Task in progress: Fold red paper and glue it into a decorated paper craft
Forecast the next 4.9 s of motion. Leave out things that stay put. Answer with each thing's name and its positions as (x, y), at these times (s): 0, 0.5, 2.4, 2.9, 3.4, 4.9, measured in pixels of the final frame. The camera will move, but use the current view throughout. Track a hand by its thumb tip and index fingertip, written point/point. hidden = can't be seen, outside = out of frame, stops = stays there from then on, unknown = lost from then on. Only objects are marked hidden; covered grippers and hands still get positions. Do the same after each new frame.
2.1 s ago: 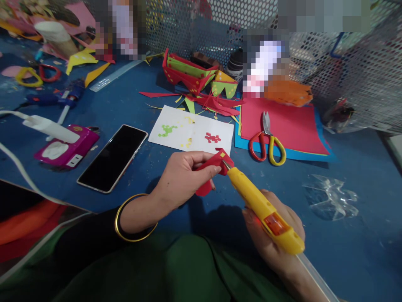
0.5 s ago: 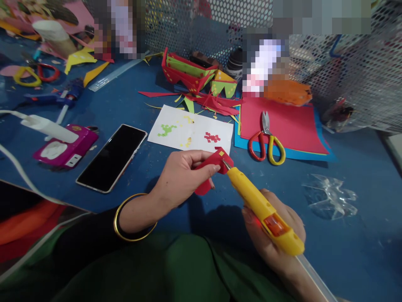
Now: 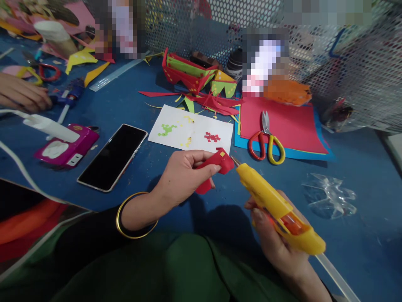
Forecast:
yellow hot glue gun: (278, 208) (284, 173) hidden (337, 182) (332, 181) (341, 187)
red paper cutout with yellow decoration: (215, 164) (220, 150) (215, 156) (216, 155) (217, 155) (184, 121)
left hand: (223, 167)/(224, 162) (227, 152)/(228, 149) (219, 156)/(218, 153) (220, 157)/(220, 154) (221, 157)/(221, 156) (192, 118)/(188, 116)
right hand: (251, 207)/(250, 209) (261, 182)/(251, 181) unknown

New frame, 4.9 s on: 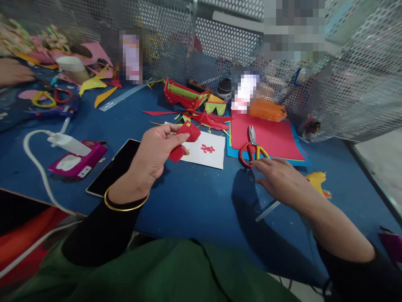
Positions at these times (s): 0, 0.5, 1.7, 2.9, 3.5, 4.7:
red paper cutout with yellow decoration: (186, 136) (171, 125) (175, 129) (208, 159) (208, 163) (208, 165)
left hand: (192, 134)/(189, 132) (174, 123)/(173, 121) (180, 128)/(177, 125) (215, 161)/(208, 149) (214, 164)/(214, 165) (215, 164)/(214, 167)
right hand: (255, 173)/(251, 171) (215, 157)/(209, 156) (184, 155)/(183, 157) (218, 160)/(218, 164) stops

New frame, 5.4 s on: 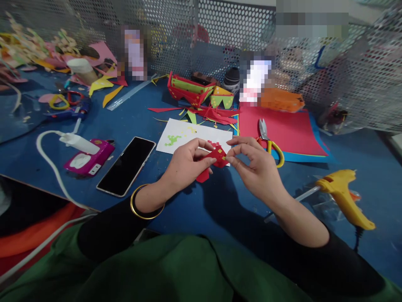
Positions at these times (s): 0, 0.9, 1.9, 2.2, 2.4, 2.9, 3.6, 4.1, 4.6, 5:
left hand: (219, 159)/(212, 152) (221, 161)/(217, 158) stops
right hand: (229, 155)/(228, 160) (226, 157)/(224, 160) (224, 159)/(224, 162) stops

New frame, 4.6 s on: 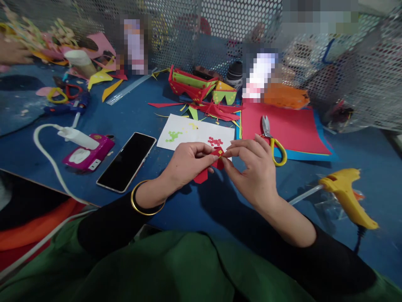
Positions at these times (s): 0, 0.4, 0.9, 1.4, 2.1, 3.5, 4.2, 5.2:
right hand: (224, 156)/(225, 157) (224, 156)/(224, 158) (227, 154)/(226, 155) (224, 156)/(222, 157) (224, 158)/(221, 162) (224, 157)/(229, 149) stops

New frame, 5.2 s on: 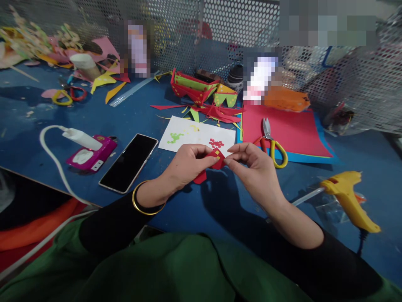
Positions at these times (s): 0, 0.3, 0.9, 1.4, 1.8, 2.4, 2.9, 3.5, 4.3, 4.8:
yellow hot glue gun: (345, 190) (345, 190) (345, 190) (345, 190) (345, 190) (345, 190) (341, 185) (340, 185) (333, 186) (257, 171)
red paper cutout with yellow decoration: (214, 159) (214, 162) (214, 162) (214, 161) (212, 160) (219, 163) (216, 157) (215, 156) (211, 150) (207, 146)
tiny yellow paper square: hidden hidden hidden (219, 156) (222, 155) (226, 159) (222, 153) (221, 151) (217, 145) (211, 140)
left hand: (222, 160)/(221, 163) (223, 155)/(220, 161) (230, 156)/(219, 163) (225, 144)/(219, 163) (200, 132)/(202, 144) (229, 165)/(224, 170) (221, 158)/(220, 167) (220, 157)/(219, 166) (217, 153)/(219, 157) (213, 147)/(214, 152)
right hand: (224, 159)/(229, 151) (225, 158)/(229, 151) (223, 160)/(228, 153) (224, 160)/(229, 152) (229, 159)/(233, 151) (242, 163)/(245, 156) (331, 185)/(337, 189) (325, 190)/(344, 206) (296, 184)/(283, 178) (244, 178)/(236, 171)

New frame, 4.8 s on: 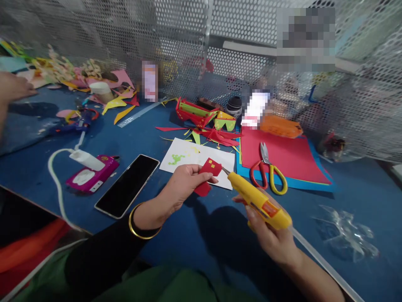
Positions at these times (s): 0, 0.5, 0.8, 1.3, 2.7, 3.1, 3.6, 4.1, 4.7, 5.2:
yellow hot glue gun: (259, 201) (255, 208) (250, 207) stops
right hand: (246, 208)/(237, 200) (241, 209)/(242, 212) (239, 208)/(241, 212) (238, 207)/(240, 210) (239, 208)/(246, 215) stops

